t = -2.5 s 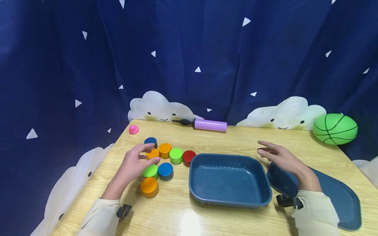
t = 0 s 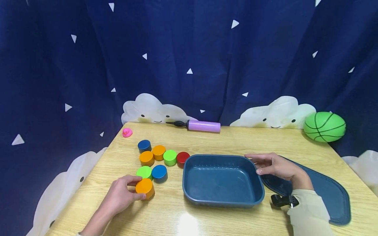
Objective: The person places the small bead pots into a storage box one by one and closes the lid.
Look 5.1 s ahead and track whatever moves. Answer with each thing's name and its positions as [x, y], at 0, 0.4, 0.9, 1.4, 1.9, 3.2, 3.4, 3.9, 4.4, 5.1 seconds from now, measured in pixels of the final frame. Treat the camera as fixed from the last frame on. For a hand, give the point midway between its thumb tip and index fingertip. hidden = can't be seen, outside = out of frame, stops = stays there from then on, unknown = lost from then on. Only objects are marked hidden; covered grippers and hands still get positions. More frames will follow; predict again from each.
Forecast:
orange bead pot: [145, 188] [159, 174] [185, 165] [190, 160] [191, 164] [194, 169] stops
left hand: [146, 187] [160, 174] [186, 164] [191, 160] [192, 164] [196, 169] [196, 170] [198, 172] [197, 167] [167, 164]
right hand: [253, 163] [255, 168] [257, 172] [254, 171] [252, 173] [253, 174] [253, 173] [256, 173] stops

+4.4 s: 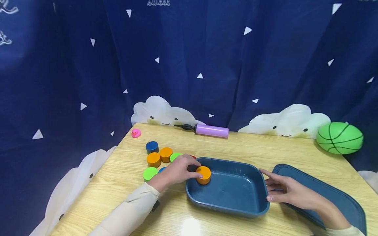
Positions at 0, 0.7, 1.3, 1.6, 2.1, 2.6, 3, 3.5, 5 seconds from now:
green bead pot: [150, 174] [150, 174] [150, 174] [151, 174] [151, 172] [153, 161] [167, 156] [186, 153] [216, 171]
left hand: [203, 171] [173, 166] [152, 172] [154, 174] [153, 172] [157, 161] [170, 156] [190, 155] [219, 173]

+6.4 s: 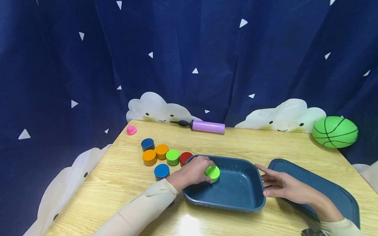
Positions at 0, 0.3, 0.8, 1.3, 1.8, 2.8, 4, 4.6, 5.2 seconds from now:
blue bead pot: [162, 172] [162, 172] [162, 172] [162, 172] [162, 172] [162, 172] [213, 161] [227, 170] [229, 172]
left hand: [215, 175] [215, 175] [213, 175] [187, 160] [168, 170] [164, 171] [215, 160] [230, 169] [231, 172]

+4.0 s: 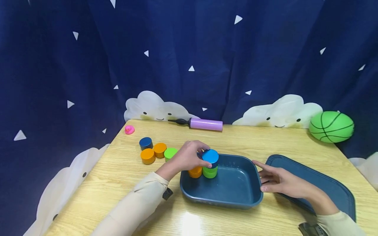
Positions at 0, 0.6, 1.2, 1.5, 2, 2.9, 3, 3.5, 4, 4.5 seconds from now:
blue bead pot: [210, 158] [224, 167] [226, 169] stops
left hand: [212, 157] [228, 166] [228, 168] [228, 169] [227, 171] [223, 161] [214, 154] [154, 133] [149, 140] [146, 140]

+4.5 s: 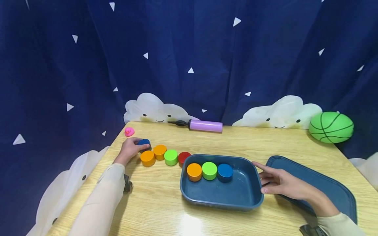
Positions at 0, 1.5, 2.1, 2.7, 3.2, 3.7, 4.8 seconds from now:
blue bead pot: [144, 145] [189, 171] [197, 181] [196, 186] [194, 187] stops
left hand: [146, 142] [193, 169] [201, 181] [201, 186] [199, 186] [198, 186] [180, 162]

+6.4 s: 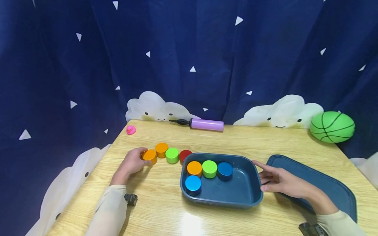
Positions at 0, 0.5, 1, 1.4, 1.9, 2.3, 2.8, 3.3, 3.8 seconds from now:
orange bead pot: [150, 157] [154, 146] [176, 148] [189, 154] [198, 162] [205, 171] [209, 177] [210, 179] [210, 181]
left hand: [150, 155] [156, 146] [177, 147] [190, 154] [200, 160] [207, 170] [210, 176] [212, 178] [211, 180]

